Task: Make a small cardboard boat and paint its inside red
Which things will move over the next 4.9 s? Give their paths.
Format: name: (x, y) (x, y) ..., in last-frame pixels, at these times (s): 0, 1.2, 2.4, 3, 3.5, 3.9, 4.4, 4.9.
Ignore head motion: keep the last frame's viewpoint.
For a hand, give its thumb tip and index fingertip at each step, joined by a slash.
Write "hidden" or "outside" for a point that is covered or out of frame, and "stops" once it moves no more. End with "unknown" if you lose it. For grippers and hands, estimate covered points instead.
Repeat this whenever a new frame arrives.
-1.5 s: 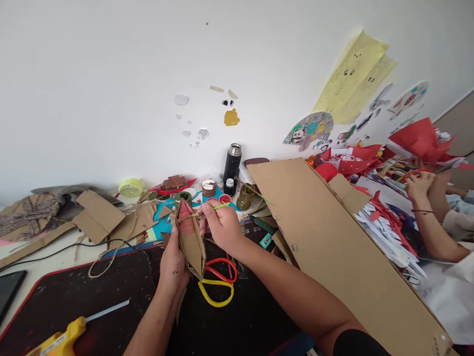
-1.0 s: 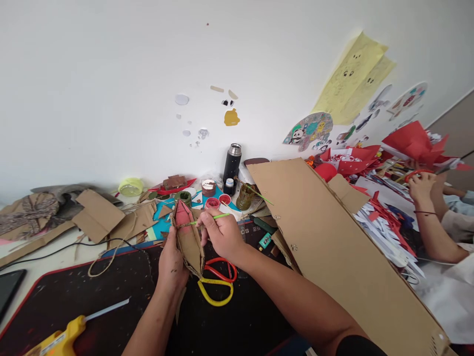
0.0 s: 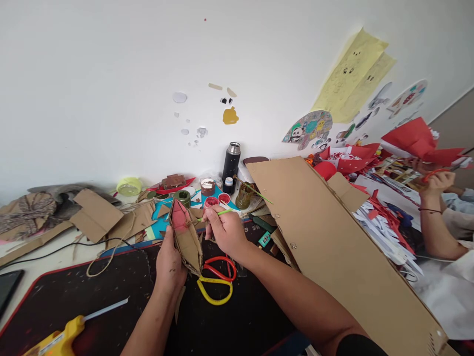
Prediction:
green paintbrush: (211, 215) (208, 214) (206, 210) (209, 225) (211, 207) (213, 226) stops
right hand: (206, 208)/(202, 223) (203, 206)/(197, 221) (200, 204)/(193, 219) (201, 218)/(199, 236) (206, 199)/(200, 215) (208, 214)/(206, 233) (204, 212)/(200, 230) (206, 214)/(203, 233)

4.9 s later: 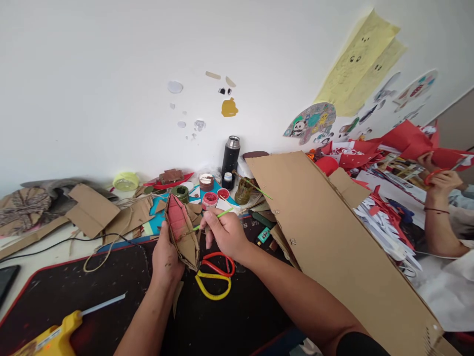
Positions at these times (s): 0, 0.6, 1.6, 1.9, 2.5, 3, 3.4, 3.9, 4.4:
right hand: (203, 211)/(200, 230) (207, 205)/(202, 221) (197, 216)/(194, 230) (190, 218)/(185, 234) (196, 215)/(193, 227) (196, 216)/(191, 228) (198, 213)/(194, 226) (199, 211)/(194, 224) (200, 220)/(195, 234)

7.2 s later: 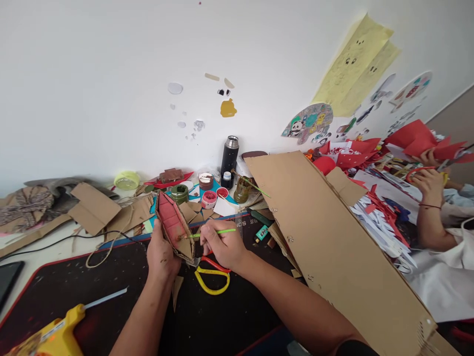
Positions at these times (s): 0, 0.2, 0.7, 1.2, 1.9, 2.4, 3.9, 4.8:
green paintbrush: (209, 233) (208, 226) (206, 224) (209, 226) (209, 224) (234, 200) (227, 186) (209, 216)
right hand: (202, 224)/(200, 243) (202, 219)/(200, 238) (200, 218)/(200, 232) (205, 216)/(202, 233) (205, 216)/(203, 232) (230, 189)/(225, 203) (219, 181)/(217, 191) (208, 206)/(205, 220)

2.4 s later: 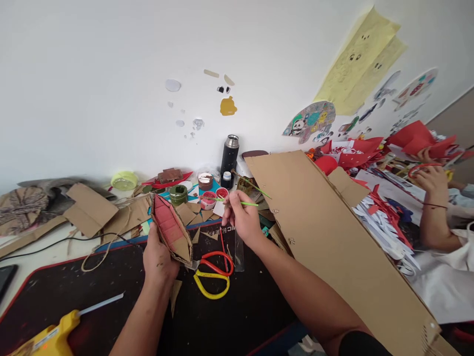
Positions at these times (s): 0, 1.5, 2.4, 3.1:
green paintbrush: (235, 202) (227, 187) (208, 219) (207, 224)
right hand: (230, 191)/(225, 205) (219, 181)/(217, 192) (207, 209)/(204, 223) (205, 213)/(203, 229)

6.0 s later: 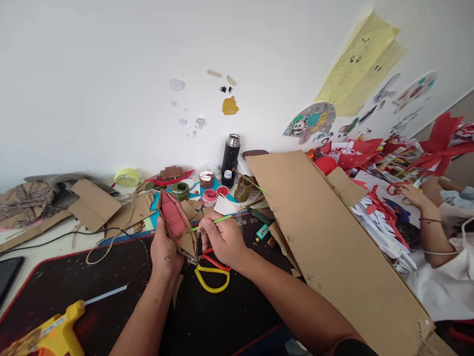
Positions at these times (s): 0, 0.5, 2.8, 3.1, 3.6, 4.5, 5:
green paintbrush: (207, 224) (206, 224) (208, 216) (211, 217) (207, 210) (202, 216) (199, 222)
right hand: (202, 218)/(199, 233) (202, 215)/(199, 231) (202, 210)/(199, 224) (206, 211)/(203, 225) (199, 204)/(196, 215) (195, 209)/(192, 224) (191, 214)/(189, 232)

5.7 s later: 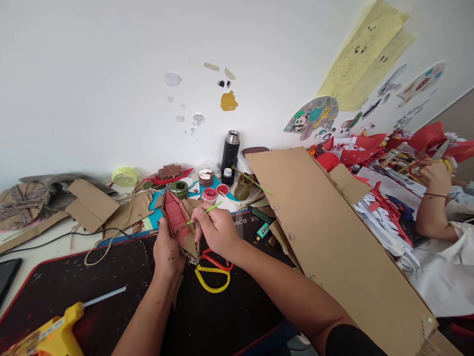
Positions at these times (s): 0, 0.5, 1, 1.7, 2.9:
green paintbrush: (200, 216) (205, 199) (201, 208) (205, 213) (201, 200)
right hand: (193, 207)/(191, 224) (200, 193)/(196, 206) (193, 204)/(188, 212) (198, 209)/(194, 221) (192, 196)/(187, 209)

